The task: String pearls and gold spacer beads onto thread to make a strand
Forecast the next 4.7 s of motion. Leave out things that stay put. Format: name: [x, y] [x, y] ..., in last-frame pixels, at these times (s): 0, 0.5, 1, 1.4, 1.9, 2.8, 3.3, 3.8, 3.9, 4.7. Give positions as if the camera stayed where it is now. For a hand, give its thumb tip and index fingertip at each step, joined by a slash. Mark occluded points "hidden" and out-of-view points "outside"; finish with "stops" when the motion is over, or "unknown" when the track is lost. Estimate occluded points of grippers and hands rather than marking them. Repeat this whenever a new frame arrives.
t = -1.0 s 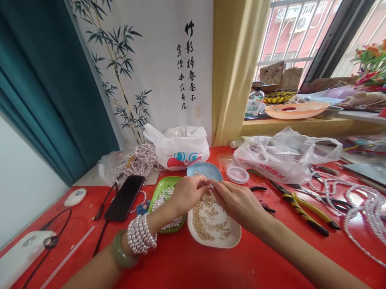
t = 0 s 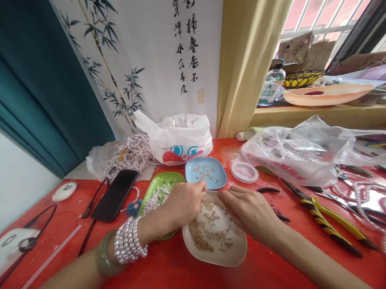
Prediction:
thin clear beading thread: [212, 191] [220, 194] [216, 202] [216, 204] [217, 209] [230, 176] [233, 175] [224, 189] [220, 198] [219, 202]
tiny metal crimp bead: hidden hidden hidden hidden hidden hidden [213, 174] [216, 174] [214, 181] [216, 186]
left hand: [201, 191]/[201, 197] [208, 207]/[210, 210] [209, 207]/[208, 210] [211, 198]/[210, 195] [210, 196]/[209, 194] [200, 174]/[203, 175] [212, 177]/[214, 177] [217, 173]/[215, 174] [216, 183]/[212, 179] [215, 186]/[213, 184]
right hand: [230, 201]/[228, 209] [227, 191]/[227, 201] [222, 200]/[224, 211] [220, 209]/[224, 219] [222, 215]/[225, 223] [234, 180]/[232, 184] [236, 178]/[234, 183] [226, 189]/[228, 201] [222, 197]/[225, 211] [221, 202]/[225, 214]

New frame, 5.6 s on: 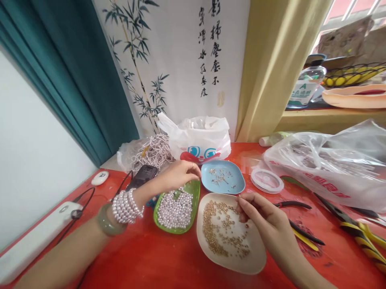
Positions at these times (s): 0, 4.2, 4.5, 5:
left hand: [199, 178]/[202, 179] [177, 184]/[175, 187] [188, 178]/[189, 179] [188, 174]/[188, 176]

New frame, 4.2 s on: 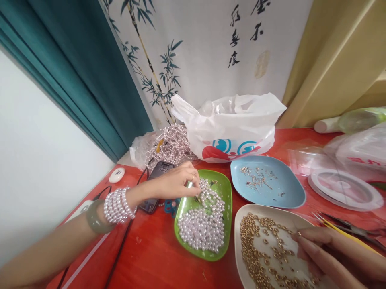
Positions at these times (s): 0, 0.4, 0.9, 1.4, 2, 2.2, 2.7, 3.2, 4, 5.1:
thin clear beading thread: hidden hidden hidden [297, 236] [308, 268] [304, 268] [298, 263] [293, 258] [299, 248] [301, 244]
small gold bead finding: hidden hidden [218, 183] [240, 195] [292, 229] [289, 228] [286, 230] [295, 243] [289, 227] [281, 229]
left hand: [201, 191]/[198, 194] [214, 180]/[214, 182] [216, 179]/[216, 181] [233, 190]/[230, 191] [278, 211]/[274, 217] [277, 211]/[271, 216] [277, 214]/[273, 218] [284, 217]/[275, 221] [271, 207]/[263, 209] [282, 228]/[279, 229]

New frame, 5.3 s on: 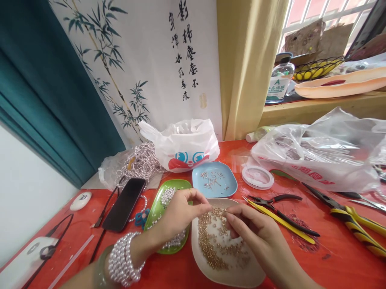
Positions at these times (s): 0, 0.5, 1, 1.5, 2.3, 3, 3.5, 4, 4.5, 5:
thin clear beading thread: [222, 211] [225, 208] [226, 205] [222, 212] [220, 209] [224, 213] [221, 217] [221, 217] [221, 222] [222, 222]
small gold bead finding: [224, 211] [228, 205] [229, 203] [223, 209] [219, 207] hidden hidden hidden hidden hidden
left hand: [213, 206]/[209, 207] [216, 217]/[215, 209] [217, 215]/[217, 210] [222, 221]/[222, 216] [217, 216]/[217, 218] [224, 228]/[224, 233] [220, 223]/[219, 229] [220, 223]/[217, 229] [217, 221]/[215, 227] [215, 228]/[219, 231]
right hand: [227, 214]/[225, 224] [229, 207]/[229, 217] [230, 204]/[232, 218] [225, 212]/[221, 217] [228, 211]/[218, 209] [227, 211]/[224, 224] [229, 222]/[217, 223] [234, 230]/[222, 237] [237, 232]/[229, 243] [232, 228]/[233, 239]

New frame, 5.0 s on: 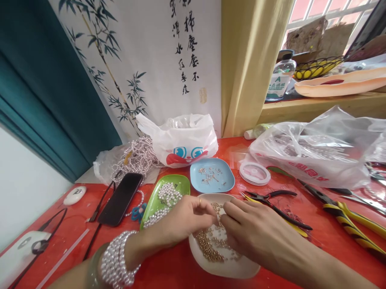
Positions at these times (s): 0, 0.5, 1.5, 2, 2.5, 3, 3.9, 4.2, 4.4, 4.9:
left hand: [213, 222]/[216, 225] [216, 213]/[217, 215] [216, 217]/[220, 219] [218, 217]/[222, 218] [217, 217]/[218, 215] [215, 217]/[218, 216] [213, 221]/[217, 230] [210, 221]/[216, 228] [211, 224]/[215, 233] [211, 221]/[216, 227]
right hand: [230, 223]/[230, 232] [227, 211]/[222, 215] [229, 213]/[228, 222] [229, 217]/[227, 226] [228, 215]/[223, 221] [228, 217]/[220, 218] [235, 219]/[234, 232] [238, 220]/[234, 227] [233, 225]/[226, 222] [234, 219]/[231, 226]

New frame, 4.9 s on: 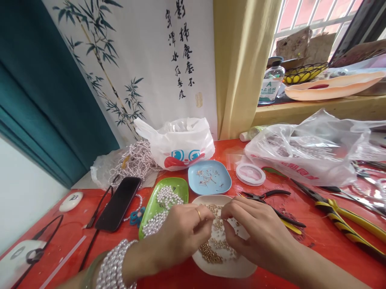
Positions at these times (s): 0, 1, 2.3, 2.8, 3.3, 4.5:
left hand: [209, 221]/[213, 227] [218, 217]/[216, 224] [215, 223]/[212, 226] [213, 220]/[209, 223] [215, 222]/[212, 226] [214, 224]/[211, 226]
right hand: [231, 218]/[228, 225] [225, 217]/[217, 221] [229, 225]/[223, 233] [224, 223]/[222, 231] [226, 227]/[228, 235] [223, 227]/[223, 236]

